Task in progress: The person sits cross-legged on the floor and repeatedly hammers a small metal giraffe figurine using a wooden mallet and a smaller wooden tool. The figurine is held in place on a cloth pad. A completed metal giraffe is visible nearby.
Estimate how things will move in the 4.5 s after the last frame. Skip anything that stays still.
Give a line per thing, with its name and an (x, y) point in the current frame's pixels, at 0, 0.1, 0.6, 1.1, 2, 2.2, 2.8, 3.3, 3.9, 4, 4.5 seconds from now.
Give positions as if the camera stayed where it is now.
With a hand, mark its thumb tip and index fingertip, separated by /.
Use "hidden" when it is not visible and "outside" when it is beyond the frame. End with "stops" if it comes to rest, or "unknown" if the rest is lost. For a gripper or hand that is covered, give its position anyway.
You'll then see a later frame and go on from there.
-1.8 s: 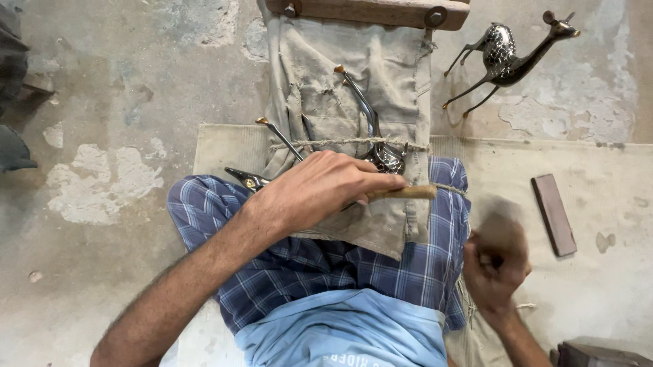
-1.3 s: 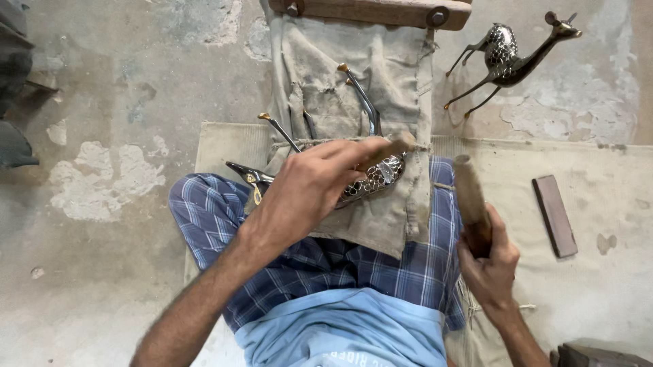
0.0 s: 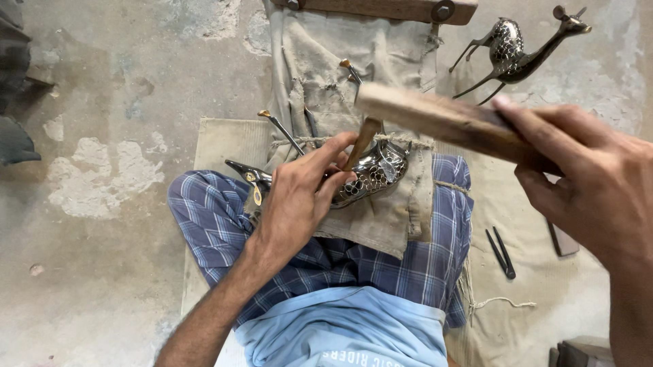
long flat wooden mallet: (485, 131) (501, 104) (487, 106) (518, 155) (513, 239) (518, 243) (460, 182) (452, 112) (500, 89) (486, 130) (491, 184)
small wooden-handled chisel: (360, 146) (361, 145) (351, 144) (369, 154) (405, 200) (404, 197) (335, 148) (332, 151) (357, 145) (370, 148) (398, 166)
left hand: (353, 174)/(356, 133) (352, 173)/(357, 132) (348, 176)/(345, 134) (358, 181)/(367, 143) (361, 201)/(403, 188) (362, 197)/(405, 187) (347, 176)/(329, 134) (350, 175)/(327, 137) (359, 176)/(355, 132) (361, 178)/(365, 134) (368, 197)/(396, 158)
right hand: (525, 159)/(507, 107) (525, 156)/(528, 91) (518, 146)/(514, 79) (501, 191)/(522, 162) (464, 243)/(481, 235) (461, 246)/(476, 241) (482, 211)/(471, 170) (517, 132)/(476, 62) (529, 146)/(515, 73) (533, 166)/(513, 99) (498, 215)/(516, 172)

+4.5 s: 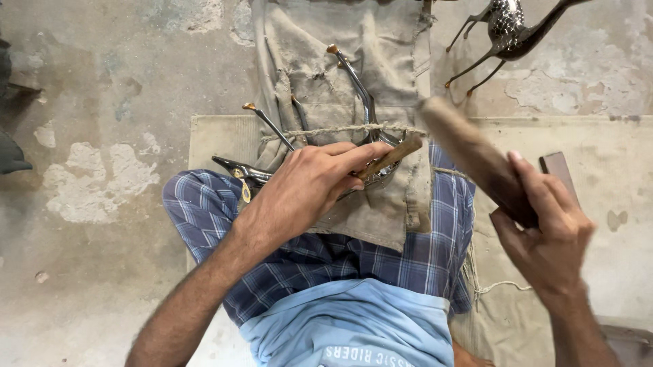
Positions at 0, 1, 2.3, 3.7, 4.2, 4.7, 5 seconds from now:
long flat wooden mallet: (490, 171) (454, 214) (464, 162) (458, 110) (491, 150) (489, 181) (475, 184)
small wooden-handled chisel: (390, 159) (398, 176) (328, 150) (343, 145) (371, 155) (383, 157) (377, 158)
left hand: (360, 192)/(387, 150) (363, 196)/(402, 167) (342, 173)/(320, 137) (345, 170)/(334, 129) (355, 184)/(368, 138) (359, 184)/(380, 144) (355, 184)/(377, 144)
right hand: (498, 203)/(515, 158) (456, 254)/(469, 204) (485, 198)/(483, 149) (520, 150)/(500, 80) (525, 172)/(534, 133) (497, 209)/(512, 167) (488, 209)/(487, 168)

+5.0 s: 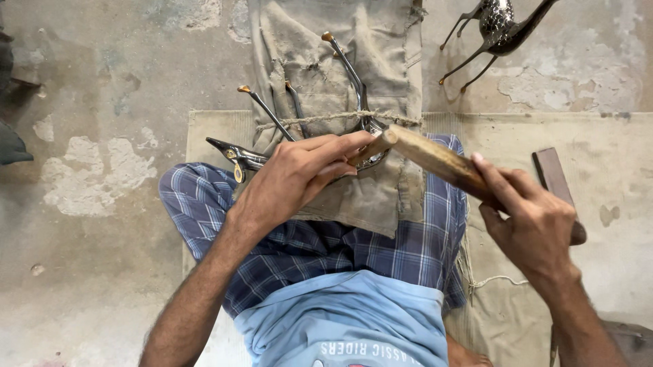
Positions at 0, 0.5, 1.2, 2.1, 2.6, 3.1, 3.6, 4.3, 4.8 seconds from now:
long flat wooden mallet: (469, 178) (472, 148) (474, 127) (455, 127) (486, 166) (544, 197) (495, 228) (487, 251) (438, 257)
small wooden-handled chisel: (370, 151) (369, 145) (326, 143) (341, 142) (378, 154) (389, 161) (397, 170) (398, 181) (397, 182)
left hand: (349, 177)/(370, 137) (352, 171)/(370, 127) (340, 161)/(319, 125) (345, 163)/(334, 129) (355, 172)/(380, 140) (350, 173)/(388, 149) (352, 172)/(399, 159) (359, 168)/(408, 165) (363, 170)/(401, 164)
right hand: (482, 204)/(480, 162) (515, 170)/(507, 137) (506, 148)/(487, 115) (519, 148)/(501, 94) (503, 176)/(518, 148) (484, 219)/(528, 189) (437, 250)/(472, 236) (426, 263)/(465, 252) (398, 274)/(426, 259)

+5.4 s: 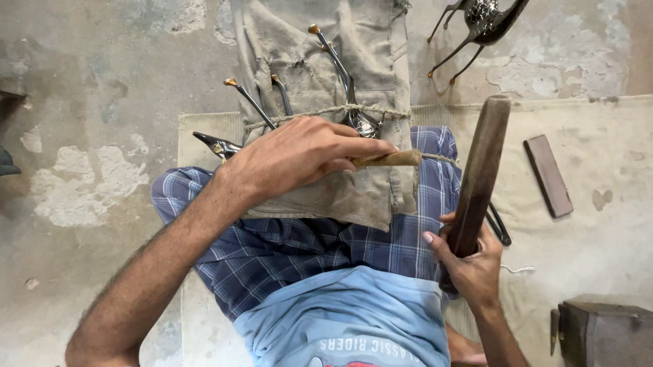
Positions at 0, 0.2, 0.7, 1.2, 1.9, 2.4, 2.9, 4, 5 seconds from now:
long flat wooden mallet: (475, 194) (526, 219) (466, 203) (464, 210) (562, 145) (497, 128) (534, 67) (430, 69) (431, 84)
small wooden-handled chisel: (387, 160) (393, 169) (397, 155) (398, 169) (386, 141) (380, 130) (343, 116) (304, 139) (320, 127)
left hand: (351, 174)/(394, 149) (346, 167)/(390, 154) (361, 162)/(407, 140) (352, 158)/(399, 152) (349, 160)/(383, 131) (348, 154)/(373, 113) (340, 144)/(333, 103) (330, 148)/(296, 125) (336, 148)/(308, 114)
right hand: (430, 238)/(442, 224) (440, 233)/(456, 226) (431, 242)/(450, 231) (433, 237)/(471, 223) (501, 190)/(544, 159) (504, 168)/(521, 116) (515, 123)/(535, 56) (519, 104)/(477, 32) (530, 95)/(470, 41)

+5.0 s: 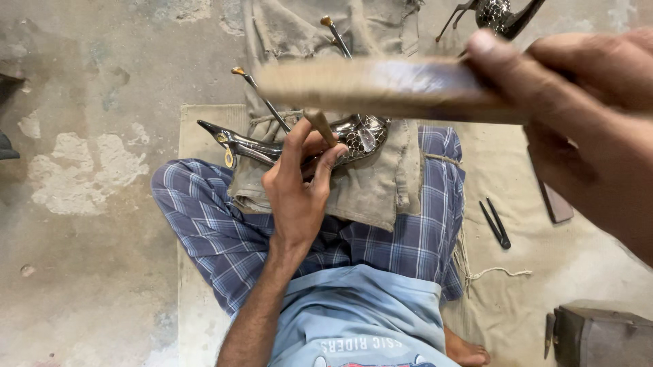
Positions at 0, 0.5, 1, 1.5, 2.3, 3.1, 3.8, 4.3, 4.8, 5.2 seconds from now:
long flat wooden mallet: (439, 91) (470, 100) (484, 116) (479, 160) (525, 215) (506, 177) (420, 44) (432, 53) (444, 84) (461, 98)
small wooden-handled chisel: (323, 128) (342, 124) (358, 129) (384, 152) (393, 167) (309, 119) (313, 119) (319, 116) (333, 116) (312, 121)
left hand: (338, 151)/(312, 115) (342, 152)/(331, 113) (351, 156)/(351, 115) (347, 170)/(381, 138) (344, 170)/(389, 153) (331, 147)/(302, 108) (332, 144)/(303, 107) (334, 144)/(313, 107) (338, 144)/(324, 104) (329, 147)/(303, 108)
right hand: (534, 106)/(480, 51) (522, 128)/(509, 68) (520, 137)/(524, 91) (505, 165)/(515, 141) (486, 193)/(522, 177) (432, 211)/(437, 192) (508, 75)/(433, 28) (502, 103)/(454, 33) (515, 124)/(476, 57) (524, 130)/(491, 68)

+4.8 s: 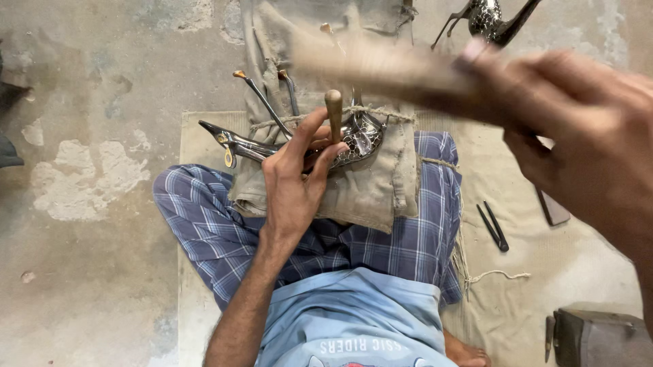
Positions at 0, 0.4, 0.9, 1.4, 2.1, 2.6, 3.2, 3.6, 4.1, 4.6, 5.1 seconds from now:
long flat wooden mallet: (444, 85) (460, 98) (429, 78) (459, 111) (489, 179) (449, 208) (463, 229) (493, 192) (469, 176) (452, 123) (450, 129)
small wooden-handled chisel: (335, 117) (314, 122) (311, 125) (337, 123) (394, 149) (399, 176) (397, 173) (390, 153) (360, 133) (334, 133) (342, 132)
left hand: (340, 145)/(326, 105) (331, 148)/(306, 110) (331, 149)/(298, 113) (340, 153)/(327, 113) (365, 164)/(397, 140) (368, 168)/(402, 161) (366, 157)/(399, 155) (356, 157)/(393, 137) (350, 155)/(358, 115) (342, 155)/(329, 119) (344, 155)/(340, 121)
right hand: (513, 122)/(474, 57) (522, 128)/(489, 68) (511, 115)/(459, 55) (526, 139)/(509, 73) (439, 220)/(449, 208) (404, 244)/(424, 226) (394, 255)/(416, 240) (430, 233)/(455, 219) (451, 223)/(486, 190) (487, 176)/(509, 122) (506, 185)/(497, 132)

